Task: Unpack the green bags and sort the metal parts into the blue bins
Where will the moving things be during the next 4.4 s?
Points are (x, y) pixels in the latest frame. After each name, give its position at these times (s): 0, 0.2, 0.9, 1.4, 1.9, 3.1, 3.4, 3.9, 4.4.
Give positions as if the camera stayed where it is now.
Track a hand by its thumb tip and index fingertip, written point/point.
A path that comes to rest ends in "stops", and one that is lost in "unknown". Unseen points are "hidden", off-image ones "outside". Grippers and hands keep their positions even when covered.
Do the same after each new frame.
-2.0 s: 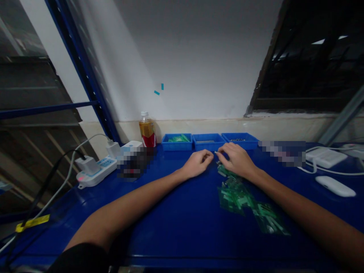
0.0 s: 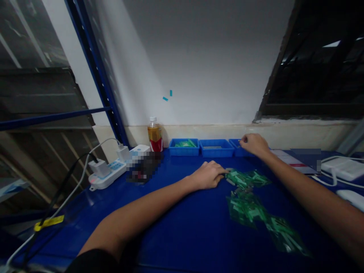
small silver metal rod: (225, 174) (224, 176) (224, 166) (225, 166) (227, 164) (225, 168) (225, 169) (225, 167) (227, 164)
left hand: (224, 178)/(230, 174) (224, 179)/(225, 177) (223, 166)/(222, 169) (224, 172)/(227, 167) (225, 170)/(227, 167) (226, 176)/(229, 172) (222, 167)/(222, 163) (224, 171)/(226, 167) (224, 164)/(223, 169)
right hand: (241, 141)/(242, 144) (241, 138)/(243, 139) (226, 170)/(226, 168) (227, 169)/(228, 174) (229, 163)/(229, 163) (230, 167)/(229, 171) (227, 173)/(225, 170) (228, 169)/(231, 174) (228, 170)/(227, 166)

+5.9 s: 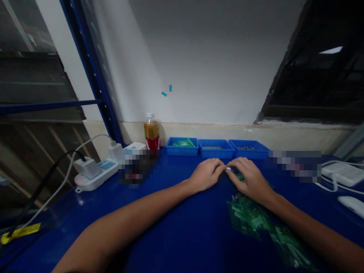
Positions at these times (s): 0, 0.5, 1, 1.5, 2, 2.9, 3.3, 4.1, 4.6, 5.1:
small silver metal rod: (228, 168) (226, 161) (229, 140) (214, 146) hidden hidden hidden hidden hidden hidden
small silver metal rod: hidden hidden hidden hidden hidden (221, 163) (222, 162) (225, 165) (221, 170) (219, 167)
left hand: (224, 166)/(224, 170) (225, 162)/(225, 162) (227, 176)/(232, 166) (222, 175)/(226, 171) (222, 174)/(223, 174) (218, 163)/(219, 167) (222, 163)/(222, 170) (223, 164)/(223, 170) (220, 173)/(224, 169) (217, 170)/(221, 169)
right hand: (227, 171)/(226, 168) (229, 165)/(227, 163) (230, 142)/(229, 143) (216, 147)/(215, 147) (218, 147)/(215, 149) (214, 143)/(216, 146) (225, 167)/(222, 166) (228, 170)/(224, 164) (244, 143)/(245, 146) (239, 141)/(240, 141)

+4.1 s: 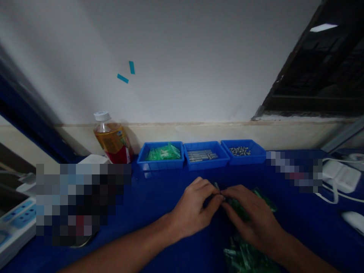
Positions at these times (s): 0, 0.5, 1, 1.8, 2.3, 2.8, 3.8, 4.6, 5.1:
small silver metal rod: (222, 196) (215, 195) (213, 192) (216, 190) (218, 190) (220, 193) (224, 199) (225, 154) (208, 153)
left hand: (220, 196)/(220, 204) (214, 200)/(219, 193) (210, 197)/(215, 195) (215, 192)/(216, 183) (218, 195)/(221, 192) (217, 197)/(224, 185) (225, 203)/(225, 195) (226, 214)/(231, 192) (228, 225)/(228, 208)
right hand: (226, 204)/(221, 196) (244, 153)/(245, 155) (238, 153)/(239, 150) (219, 195)/(215, 192) (223, 192)/(220, 195) (241, 148)/(241, 150) (230, 204)/(227, 200) (226, 158)/(225, 159) (210, 154)/(209, 156)

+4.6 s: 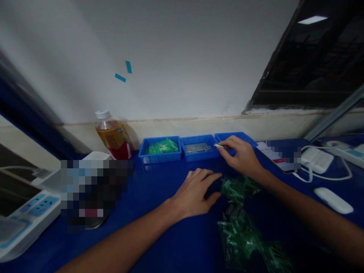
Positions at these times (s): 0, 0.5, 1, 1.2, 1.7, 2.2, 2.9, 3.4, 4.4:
small silver metal rod: (218, 146) (204, 146) hidden hidden hidden hidden hidden hidden hidden
small green plastic bag: (233, 190) (233, 190) (233, 190) (230, 195) (227, 185) (225, 182) (172, 146) hidden hidden
small green plastic bag: (251, 187) (251, 187) (251, 187) (251, 187) hidden hidden hidden (247, 188) (221, 162)
left hand: (219, 195)/(223, 177) (221, 204)/(221, 190) (222, 203)/(224, 191) (214, 197)/(220, 190) (210, 187)/(210, 186) (218, 183)/(218, 186) (168, 139)/(169, 137) (193, 154)/(191, 149) (218, 168)/(220, 170)
right hand: (219, 149)/(218, 149) (206, 147)/(205, 148) (206, 151)/(203, 153) (203, 149)/(204, 149) (233, 178)/(230, 171) (234, 191)/(229, 188) (227, 196)/(222, 187) (245, 175)/(242, 167) (230, 183)/(225, 178)

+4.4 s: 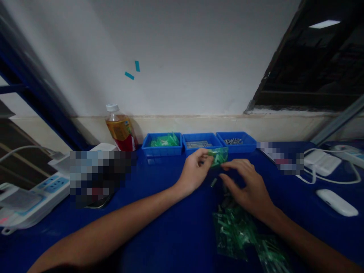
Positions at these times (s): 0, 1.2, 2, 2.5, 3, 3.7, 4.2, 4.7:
small green plastic bag: (218, 156) (222, 166) (223, 174) (172, 137) hidden hidden hidden hidden
green plastic bag of parts: (227, 235) (227, 235) (227, 235) (227, 235) (227, 235) (213, 210) (203, 192) (208, 175)
green plastic bag of parts: (243, 230) (243, 230) (243, 230) (243, 230) (243, 230) (231, 206) (224, 192) (222, 211)
left hand: (215, 161)/(217, 162) (213, 172)/(219, 173) (221, 172)/(218, 169) (174, 130)/(174, 129) (182, 138)/(179, 135) (210, 196)/(211, 190) (198, 195)/(198, 181) (200, 191)/(213, 185)
right hand: (226, 175)/(221, 170) (228, 169)/(223, 170) (230, 174)/(231, 174) (225, 177)/(224, 172) (228, 202)/(219, 190) (215, 219)/(210, 207) (211, 192)/(214, 192) (211, 172)/(213, 189)

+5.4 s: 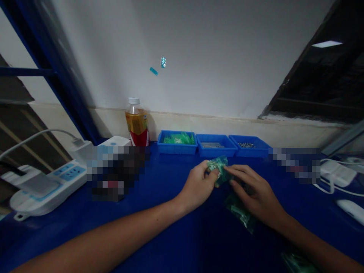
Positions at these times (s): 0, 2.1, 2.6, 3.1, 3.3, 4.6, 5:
green plastic bag of parts: (242, 214) (241, 211) (230, 203) (232, 192) (231, 191) (224, 198) (224, 205)
right hand: (233, 182)/(223, 169) (237, 206)/(226, 192) (234, 221)/(219, 192) (237, 206)/(230, 179) (234, 206)/(229, 181) unknown

